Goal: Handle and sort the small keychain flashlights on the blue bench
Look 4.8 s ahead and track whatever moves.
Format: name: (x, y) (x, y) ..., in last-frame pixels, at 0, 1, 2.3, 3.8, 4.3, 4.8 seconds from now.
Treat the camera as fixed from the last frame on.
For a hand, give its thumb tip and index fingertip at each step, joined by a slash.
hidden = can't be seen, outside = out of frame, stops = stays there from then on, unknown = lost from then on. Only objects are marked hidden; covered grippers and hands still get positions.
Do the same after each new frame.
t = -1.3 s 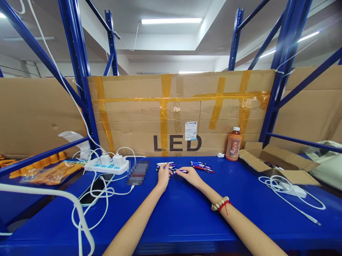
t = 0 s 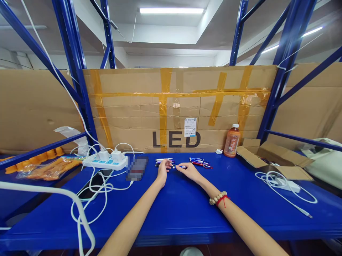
blue pen-shaped flashlight: (181, 167) (181, 166) (180, 167) (180, 169) (193, 165) (195, 164)
left hand: (166, 158)/(171, 162) (166, 159)/(172, 162) (166, 159)/(172, 163) (167, 163)/(170, 164) (162, 168)/(161, 164) (165, 170)/(167, 167)
right hand: (176, 166)/(175, 169) (176, 166)/(174, 169) (175, 168)/(175, 171) (178, 165)/(177, 171) (192, 166)/(192, 164) (195, 165)/(192, 163)

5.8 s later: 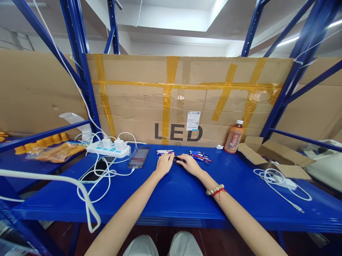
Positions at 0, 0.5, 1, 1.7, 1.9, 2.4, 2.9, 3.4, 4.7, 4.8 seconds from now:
left hand: (174, 153)/(175, 162) (174, 153)/(176, 158) (174, 155)/(179, 155) (168, 151)/(172, 152) (169, 151)/(172, 153) (170, 152)/(173, 154) (169, 150)/(172, 153) (169, 150)/(174, 155) (171, 153)/(175, 158) (171, 153)/(176, 158)
right hand: (176, 160)/(174, 159) (178, 155)/(177, 164) (179, 153)/(178, 161) (177, 157)/(176, 161) (178, 156)/(177, 160) (176, 159)/(174, 162) (175, 163)/(173, 163) stops

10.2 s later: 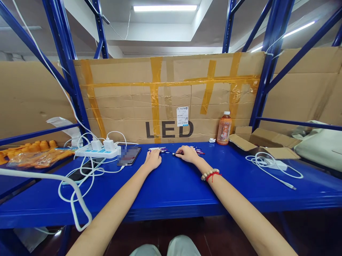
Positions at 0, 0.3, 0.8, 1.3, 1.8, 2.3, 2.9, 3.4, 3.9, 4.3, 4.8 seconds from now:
black pen-shaped flashlight: (178, 154) (188, 152) hidden hidden hidden hidden hidden hidden hidden hidden hidden
left hand: (159, 155)/(162, 151) (158, 155)/(159, 152) (167, 156)/(166, 156) (167, 152)/(168, 151) (169, 154)/(169, 152) (167, 156)/(169, 153) (159, 147)/(162, 149) (158, 144)/(163, 149) stops
right hand: (177, 155)/(177, 154) (187, 153)/(186, 152) (178, 149)/(176, 149) (169, 151)/(167, 154) (171, 148)/(171, 156) (166, 152)/(167, 158) (165, 155)/(164, 157) stops

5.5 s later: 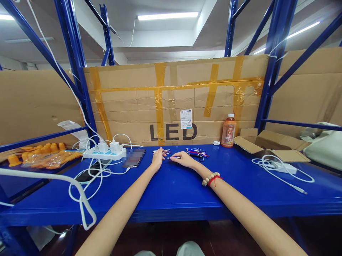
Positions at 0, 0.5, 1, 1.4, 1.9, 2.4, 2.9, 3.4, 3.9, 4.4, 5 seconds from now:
blue-violet pen-shaped flashlight: (176, 157) (176, 158) (176, 157) (176, 157) (176, 158) (178, 157) (190, 156) (191, 154) hidden hidden hidden
left hand: (161, 147)/(167, 152) (162, 147)/(167, 152) (162, 147)/(167, 152) (162, 147)/(167, 152) (162, 148)/(167, 153) (161, 148)/(167, 153) (164, 156)/(167, 152) (162, 156)/(163, 154) (169, 155)/(169, 157) (170, 153)/(171, 156) (166, 149)/(167, 151)
right hand: (170, 158)/(169, 161) (170, 159)/(170, 161) (170, 157)/(170, 161) (170, 158)/(169, 161) (170, 161)/(170, 162) (170, 156)/(170, 161) (189, 158)/(188, 156) (194, 155)/(190, 154) (172, 157)/(169, 153) (170, 159)/(168, 152) (174, 153)/(173, 152)

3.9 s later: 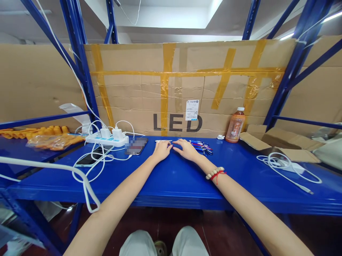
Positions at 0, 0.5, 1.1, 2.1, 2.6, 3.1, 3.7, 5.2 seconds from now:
red pen-shaped flashlight: (172, 146) (176, 146) (176, 143) (181, 145) stops
left hand: (172, 145)/(172, 147) (173, 143)/(174, 146) (169, 139)/(170, 141) (165, 137)/(168, 142) stops

